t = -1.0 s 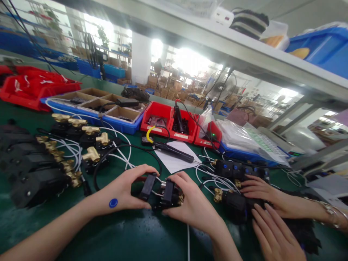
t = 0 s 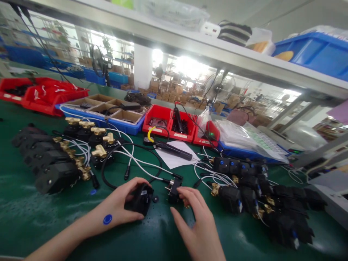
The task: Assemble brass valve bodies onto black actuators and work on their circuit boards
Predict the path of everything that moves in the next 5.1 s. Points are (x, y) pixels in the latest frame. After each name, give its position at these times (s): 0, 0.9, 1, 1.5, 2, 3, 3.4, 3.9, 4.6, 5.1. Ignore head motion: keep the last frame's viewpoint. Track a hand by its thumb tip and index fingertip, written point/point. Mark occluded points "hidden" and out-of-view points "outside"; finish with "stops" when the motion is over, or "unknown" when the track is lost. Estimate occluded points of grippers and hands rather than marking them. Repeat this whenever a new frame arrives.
black actuator with circuit board and brass valve: (175, 191) (176, 191) (176, 191) (177, 191) (179, 188) (185, 177) (184, 172) (187, 181) (186, 201) (189, 204)
left hand: (139, 219)/(149, 189) (141, 212)/(147, 185) (142, 214)/(148, 185) (170, 202)/(183, 181) (177, 200)/(184, 179) (191, 186)/(188, 165) (194, 161)/(186, 162) (195, 169)/(185, 172) (181, 207)/(192, 188) (182, 210)/(195, 189)
right hand: (175, 210)/(172, 193) (178, 207)/(174, 205) (182, 208)/(177, 206) (189, 205)/(185, 202) (186, 207)/(180, 206) (191, 202)/(186, 201) (192, 202)/(187, 200) (192, 200)/(187, 202) (203, 205)/(201, 202) (198, 204)/(191, 207)

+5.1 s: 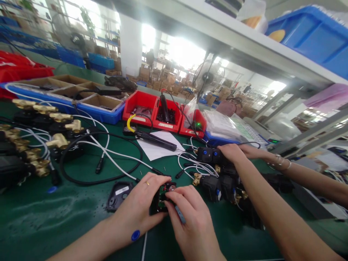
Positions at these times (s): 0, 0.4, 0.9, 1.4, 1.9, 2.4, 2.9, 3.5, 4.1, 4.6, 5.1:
black actuator with circuit board and brass valve: (165, 197) (164, 198) (130, 177) (69, 194) (89, 194) (79, 194) (99, 201) (105, 204) (120, 199) (135, 197) (146, 196)
black actuator cover with white label: (119, 196) (119, 196) (119, 196) (119, 196) (121, 193) (128, 183) stops
left hand: (158, 203)/(172, 182) (159, 205)/(173, 183) (136, 187)/(125, 161) (71, 203)/(74, 178) (86, 203)/(84, 177) (73, 203)/(72, 181) (57, 202)/(73, 188) (55, 205)/(76, 195) (85, 213)/(89, 208) (102, 201)/(104, 207) (123, 201)/(125, 207)
right hand: (172, 197)/(164, 201) (172, 197)/(164, 201) (177, 207)/(173, 202) (156, 194)/(151, 190) (129, 205)/(118, 200) (143, 193)/(139, 191) (89, 211)/(107, 186) (97, 209)/(119, 189) (122, 200)/(134, 183) (130, 201)/(146, 184) (146, 197)/(157, 183)

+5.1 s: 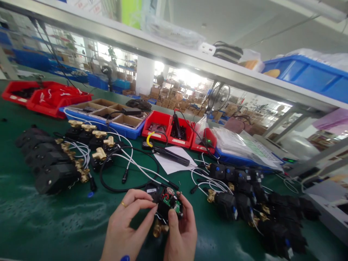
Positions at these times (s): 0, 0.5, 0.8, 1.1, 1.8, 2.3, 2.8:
black actuator with circuit board and brass valve: (169, 206) (200, 214) (192, 208) (176, 204) (159, 207) (166, 194) (154, 193)
left hand: (154, 207)/(155, 212) (168, 187)/(172, 194) (176, 190)/(179, 184) (177, 211)/(172, 191) (157, 210)/(152, 195) (166, 200)/(159, 186) (156, 198)/(147, 183)
right hand: (170, 205)/(177, 195) (205, 213)/(206, 206) (195, 208)/(199, 199) (193, 211)/(188, 194) (174, 215)/(176, 204) (186, 200)/(182, 195) outside/(159, 237)

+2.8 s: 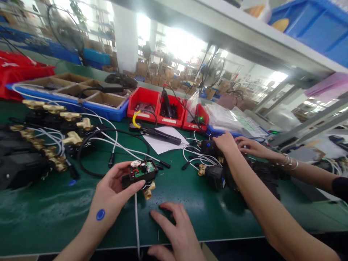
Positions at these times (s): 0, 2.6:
black actuator with circuit board and brass valve: (141, 174) outside
left hand: (144, 178)/(134, 164) outside/(82, 243)

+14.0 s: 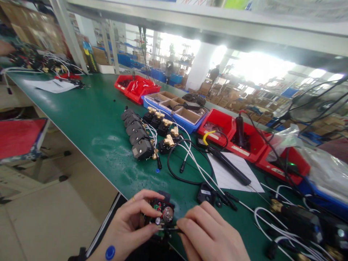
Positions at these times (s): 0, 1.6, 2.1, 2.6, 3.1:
thin black cable: (174, 230) hidden hidden hidden (179, 225)

